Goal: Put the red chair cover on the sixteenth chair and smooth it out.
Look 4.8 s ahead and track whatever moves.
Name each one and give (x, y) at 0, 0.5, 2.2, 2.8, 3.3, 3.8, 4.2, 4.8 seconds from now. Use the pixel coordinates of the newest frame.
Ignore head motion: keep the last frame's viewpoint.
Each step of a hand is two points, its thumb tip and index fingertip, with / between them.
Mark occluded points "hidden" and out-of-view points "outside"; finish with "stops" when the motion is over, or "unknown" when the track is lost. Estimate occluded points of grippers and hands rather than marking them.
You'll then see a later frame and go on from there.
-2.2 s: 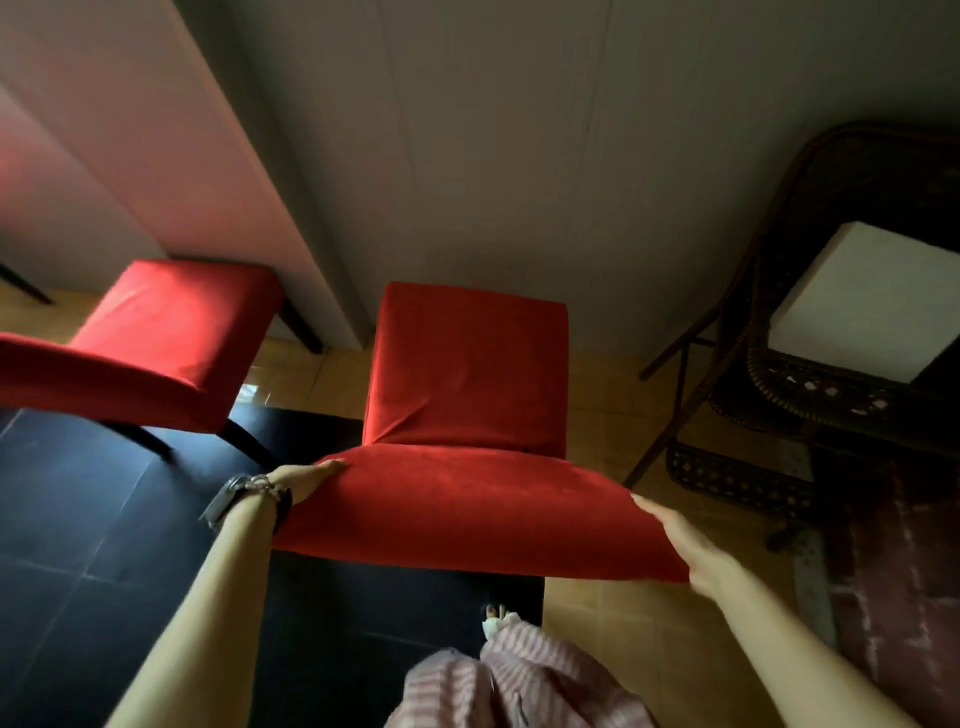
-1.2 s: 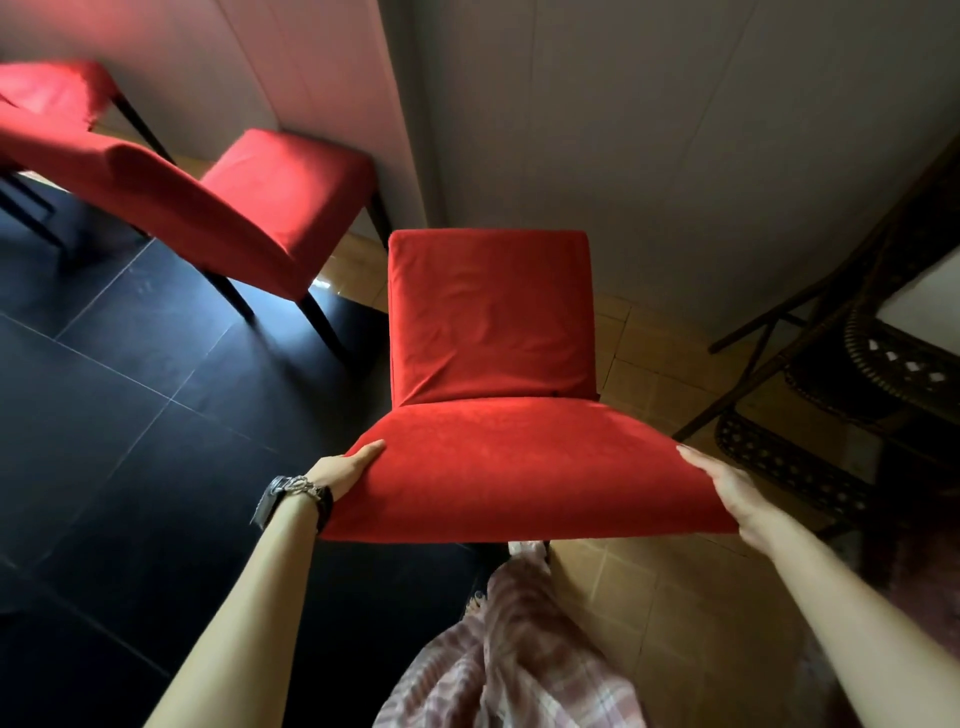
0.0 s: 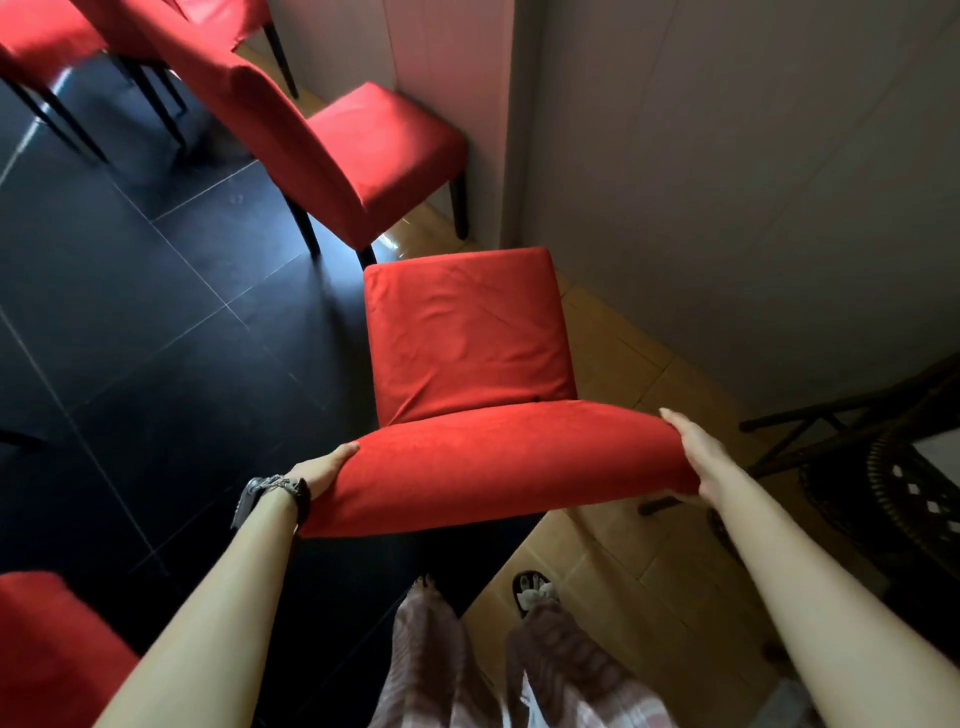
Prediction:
red covered dining chair: (480, 408) (467, 354) (409, 344) (326, 406) (326, 414) (320, 413) (315, 414) (219, 438)
left hand: (358, 439)/(341, 471) (354, 371)/(353, 405) (275, 416)/(270, 443) (211, 527)/(226, 578) (278, 453)/(244, 459) (343, 505)/(294, 464) (342, 532)/(286, 489) (309, 505)/(243, 508)
right hand: (662, 406)/(672, 434) (637, 321)/(673, 352) (556, 291)/(567, 297) (450, 312)/(457, 318) (430, 331)/(446, 297) (452, 438)/(389, 399) (452, 438)/(387, 406) (337, 373)/(258, 379)

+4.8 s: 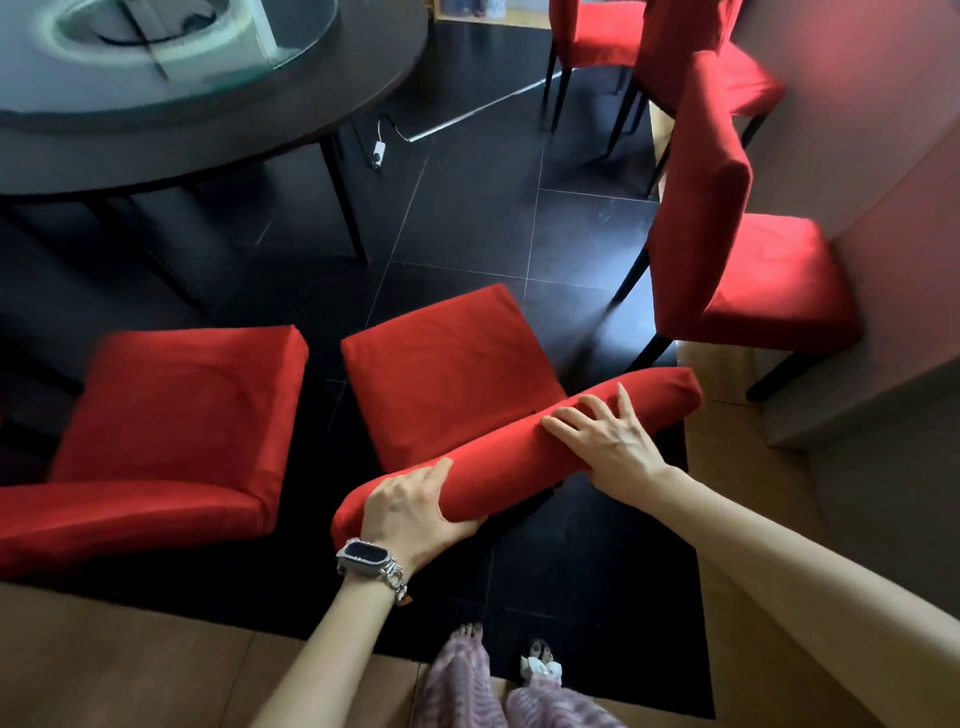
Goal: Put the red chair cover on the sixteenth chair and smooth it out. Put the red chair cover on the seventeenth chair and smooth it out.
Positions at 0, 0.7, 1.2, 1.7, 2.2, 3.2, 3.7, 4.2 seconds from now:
red covered dining chair: (480, 420) (467, 402) (453, 411) (436, 410) (405, 409) (405, 409) (405, 409) hidden
red covered dining chair: (727, 263) (727, 263) (727, 263) (727, 263) (727, 263) (727, 263) (702, 237) (695, 245)
left hand: (482, 534)/(445, 479) (470, 488)/(435, 433) (426, 491)/(401, 434) (536, 427)/(520, 375) (693, 334)/(680, 290) (750, 160)/(758, 126) (704, 130)/(732, 92) (707, 113)/(724, 109)
right hand: (592, 460)/(539, 408) (574, 432)/(526, 384) (541, 447)/(513, 398) (587, 440)/(599, 386) (723, 395)/(739, 373) (768, 220)/(784, 217) (723, 151)/(769, 146) (702, 146)/(744, 133)

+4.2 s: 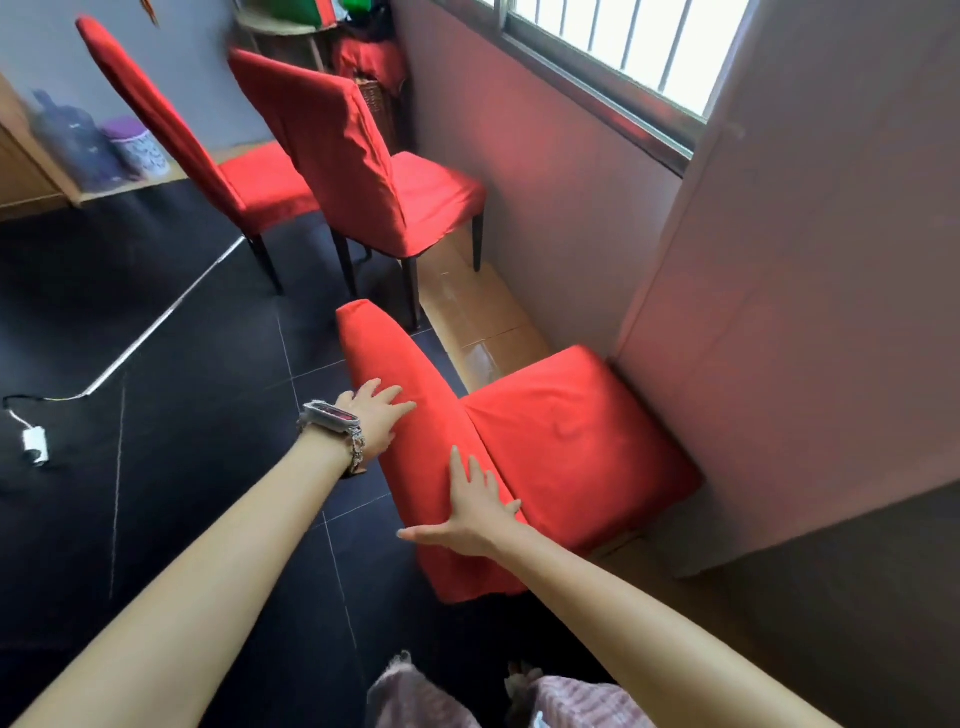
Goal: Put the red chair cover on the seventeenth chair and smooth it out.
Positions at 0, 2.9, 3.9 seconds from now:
red covered dining chair: (487, 450) (473, 470) (421, 454)
left hand: (391, 426)/(413, 394) (310, 384)/(301, 395) (211, 515)/(187, 515)
right hand: (402, 535)/(456, 441) (450, 560)/(458, 596) (443, 476)/(490, 472)

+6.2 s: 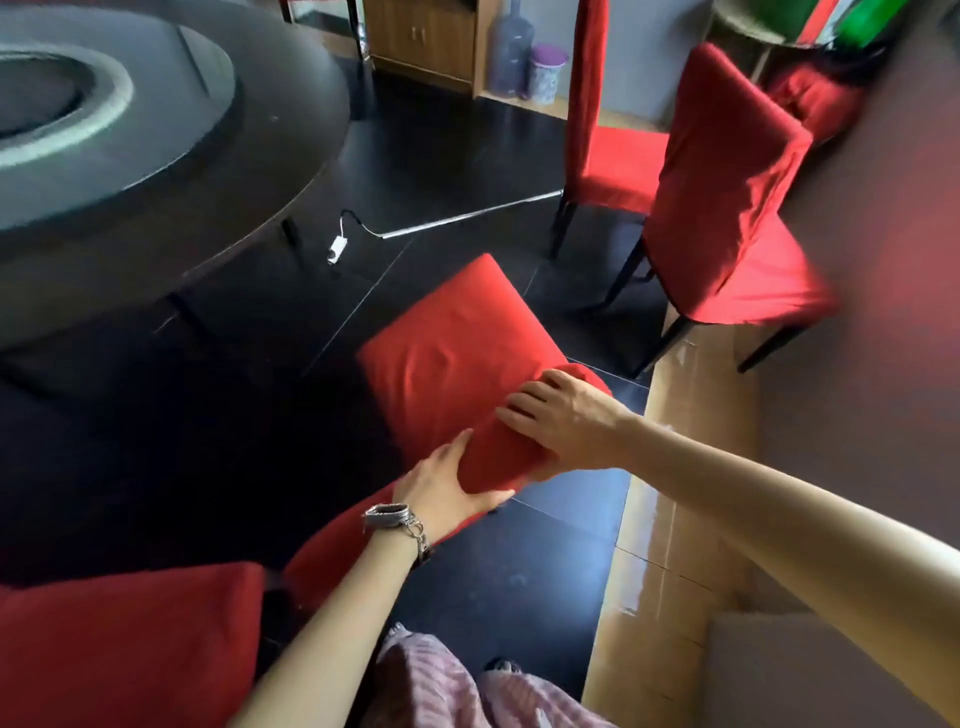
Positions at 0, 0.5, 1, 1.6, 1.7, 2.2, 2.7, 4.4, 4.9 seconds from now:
red covered dining chair: (465, 428) (470, 420) (519, 395) (566, 378) (573, 376) (595, 364) (595, 370) (517, 384) (450, 431)
left hand: (511, 492)/(471, 421) (476, 513)/(444, 448) (584, 445)/(541, 396) (626, 438)/(582, 395) (639, 422)/(595, 378) (692, 391)/(654, 351) (601, 366)/(574, 394) unknown
right hand: (521, 468)/(510, 409) (543, 433)/(520, 417) (643, 425)/(614, 366) (658, 404)/(632, 374) (669, 401)/(642, 369) (709, 372)/(684, 337) (741, 315)/(753, 294) (679, 326)/(687, 337) (598, 333)/(595, 336)

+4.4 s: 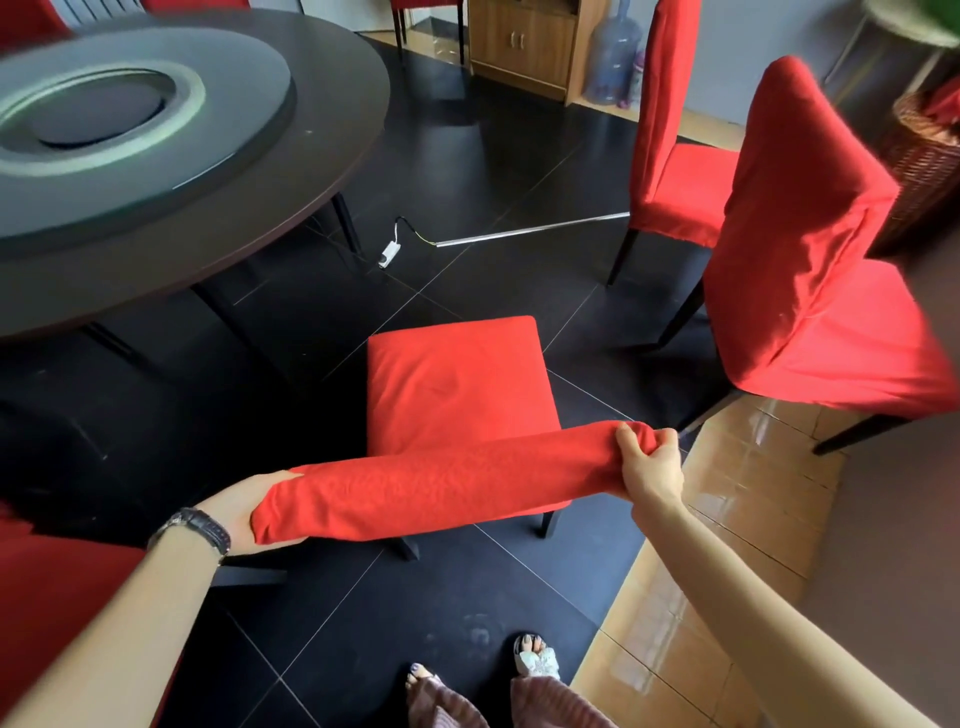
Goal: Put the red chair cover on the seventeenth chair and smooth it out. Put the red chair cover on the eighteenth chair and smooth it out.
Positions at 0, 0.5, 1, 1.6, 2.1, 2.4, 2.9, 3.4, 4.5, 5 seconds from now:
red covered dining chair: (462, 443) (378, 481) (347, 480) (350, 490) (357, 451) (357, 451) (357, 451) (357, 451) hidden hidden
red chair with wrinkled cover: (818, 293) (818, 293) (818, 293) (818, 293) (818, 293) (818, 293) (818, 293) (818, 293) (812, 234) (809, 241)
right hand: (623, 426)/(635, 440) (511, 418)/(518, 419) (465, 411)/(467, 393) (490, 482)/(475, 438) (649, 452)/(641, 443) (670, 398)/(662, 401) (671, 321)/(664, 327) (758, 257)/(746, 265) (791, 148)/(866, 135) (852, 138)/(871, 169)

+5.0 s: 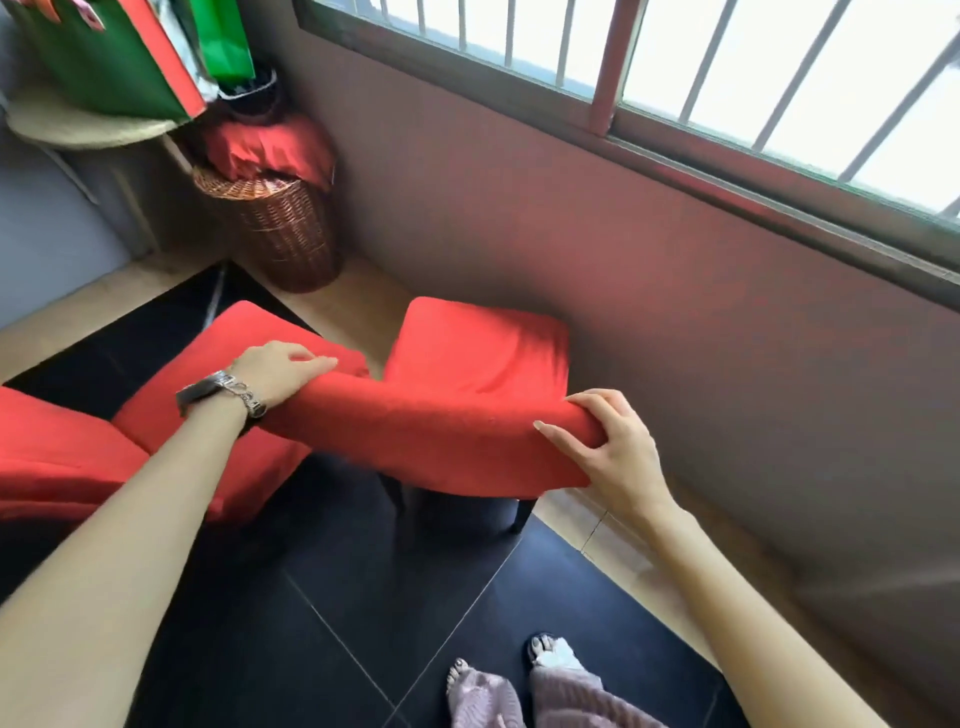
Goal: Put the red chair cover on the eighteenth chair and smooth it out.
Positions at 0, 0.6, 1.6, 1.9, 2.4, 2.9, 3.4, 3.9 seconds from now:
red chair with wrinkled cover: (458, 402) (456, 401) (451, 443) (443, 457) (469, 468) (505, 487) (530, 510) (540, 531)
left hand: (339, 357)/(323, 366) (295, 370)/(268, 382) (249, 453)/(247, 452) (251, 501)/(245, 480) (342, 547)/(338, 535) (436, 612)/(455, 593) (482, 683)/(496, 655) outside/(566, 719)
right hand: (540, 428)/(557, 407) (561, 400)/(571, 416) (566, 505)/(558, 498) (588, 512)/(579, 507) (696, 506)/(673, 500) (779, 546)/(770, 545) (837, 601)/(841, 598) (870, 610)/(881, 611)

